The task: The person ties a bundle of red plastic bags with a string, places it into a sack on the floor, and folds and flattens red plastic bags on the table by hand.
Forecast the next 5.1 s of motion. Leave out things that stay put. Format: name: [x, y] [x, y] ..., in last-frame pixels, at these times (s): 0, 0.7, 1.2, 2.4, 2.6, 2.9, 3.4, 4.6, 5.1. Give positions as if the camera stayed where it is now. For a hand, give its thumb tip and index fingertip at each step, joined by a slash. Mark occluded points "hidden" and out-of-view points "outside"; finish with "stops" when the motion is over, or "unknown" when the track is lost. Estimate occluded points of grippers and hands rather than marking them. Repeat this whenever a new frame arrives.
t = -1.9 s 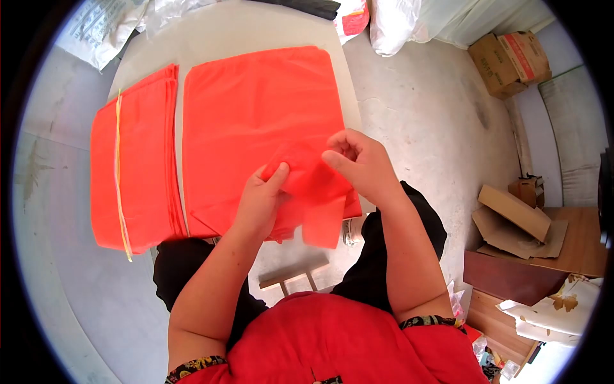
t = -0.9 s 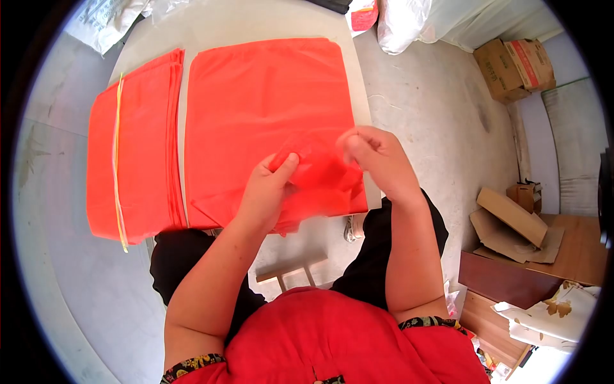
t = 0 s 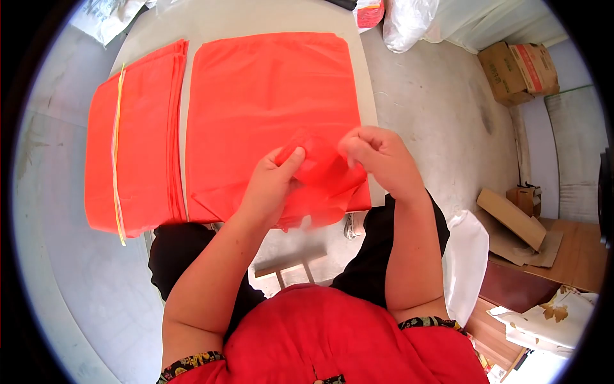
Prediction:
left hand: [298, 146]/[309, 150] [293, 142]/[308, 148] [308, 152]/[321, 159] [303, 151]/[318, 156] [306, 150]/[320, 156] [309, 153]/[322, 158] [309, 155]/[322, 159] [314, 156]/[325, 161] [310, 154]/[319, 161]
right hand: [341, 150]/[346, 156] [343, 137]/[341, 141] [334, 154]/[340, 157] [351, 154]/[349, 158] [352, 164]/[354, 169] [341, 154]/[343, 158] [346, 158]/[352, 163] [347, 157]/[348, 159] [356, 171]/[362, 175]

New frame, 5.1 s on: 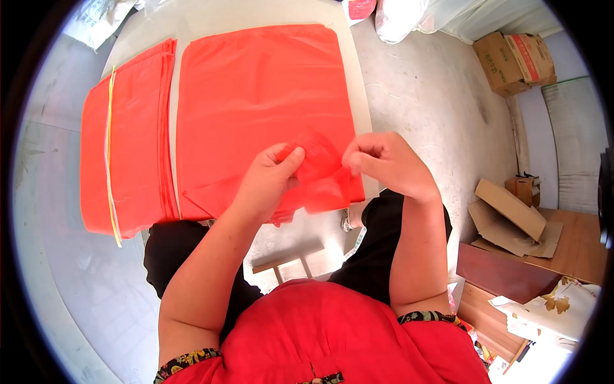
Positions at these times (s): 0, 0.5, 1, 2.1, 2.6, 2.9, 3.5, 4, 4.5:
right hand: [345, 161]/[352, 166] [341, 145]/[342, 147] [338, 155]/[345, 158] [346, 151]/[345, 153] [333, 156]/[339, 155] [344, 160]/[345, 160] [336, 148]/[340, 147] [351, 174]/[355, 170] [344, 147]/[347, 148]

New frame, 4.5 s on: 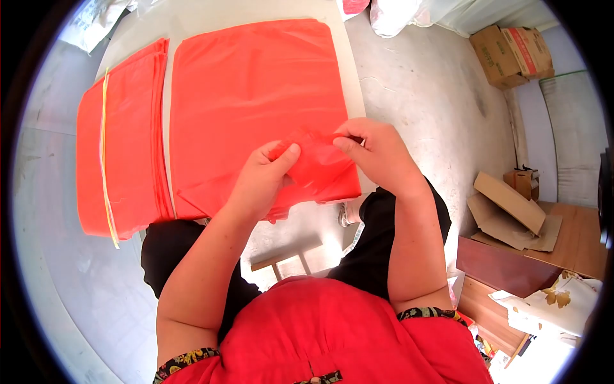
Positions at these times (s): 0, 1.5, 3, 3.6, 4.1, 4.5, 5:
left hand: [293, 144]/[306, 148] [293, 146]/[305, 151] [297, 144]/[308, 145] [293, 141]/[316, 159] [269, 154]/[266, 140] [246, 202]/[242, 167] [240, 215]/[231, 192]
right hand: [338, 142]/[340, 142] [330, 148]/[337, 148] [348, 175]/[357, 170] [347, 179]/[349, 174] [330, 185]/[328, 182] [316, 178]/[312, 164] [284, 182]/[279, 167]

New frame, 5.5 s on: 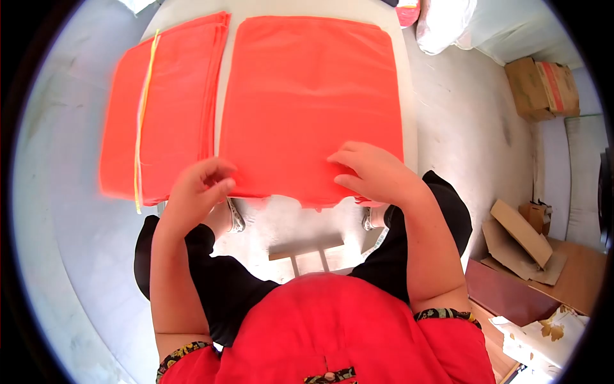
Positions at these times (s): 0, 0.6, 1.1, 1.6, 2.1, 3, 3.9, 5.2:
left hand: [232, 191]/[233, 174] [232, 170]/[225, 143] [234, 168]/[225, 142] [241, 166]/[232, 134] [243, 165]/[237, 133] [242, 166]/[238, 134] [244, 163]/[241, 134] [243, 153]/[241, 121]
right hand: [342, 177]/[336, 161] [375, 139]/[389, 110] [372, 133]/[382, 108] [389, 115]/[399, 93] [401, 112]/[408, 98] [389, 110]/[401, 89] [382, 118]/[395, 93] [333, 148]/[331, 114]

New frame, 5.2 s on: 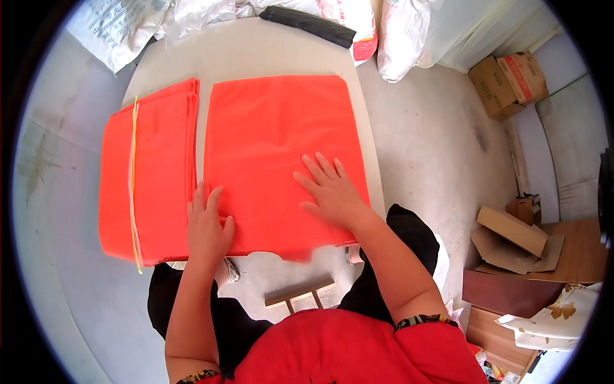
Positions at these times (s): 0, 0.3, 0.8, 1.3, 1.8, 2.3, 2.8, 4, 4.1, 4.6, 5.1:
left hand: [225, 218]/[220, 191] [226, 212]/[221, 180] [273, 196]/[265, 161] unknown
right hand: [303, 204]/[297, 173] [297, 201]/[291, 169] [296, 199]/[291, 166] [311, 182]/[317, 149] [303, 194]/[301, 161] [333, 182]/[339, 154] [357, 176]/[356, 160] [307, 216]/[300, 183] [307, 214]/[304, 179] [305, 211]/[303, 176] [301, 206]/[299, 173]

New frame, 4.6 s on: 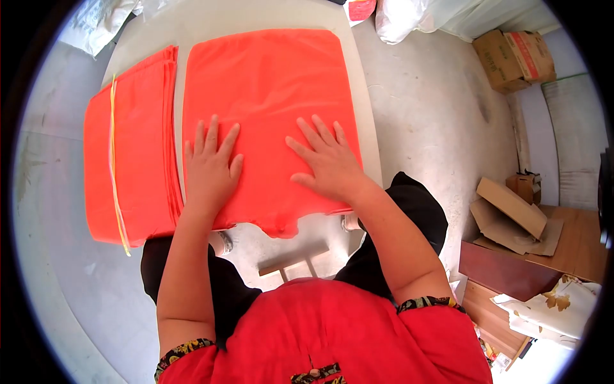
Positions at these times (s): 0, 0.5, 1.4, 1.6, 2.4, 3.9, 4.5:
left hand: [234, 156]/[233, 125] [236, 162]/[230, 132] [240, 168]/[230, 136] unknown
right hand: [292, 177]/[290, 138] [288, 172]/[284, 135] [287, 177]/[285, 137] [286, 180]/[285, 138] [289, 179]/[290, 138] [263, 241]/[274, 223] [268, 246]/[276, 229]

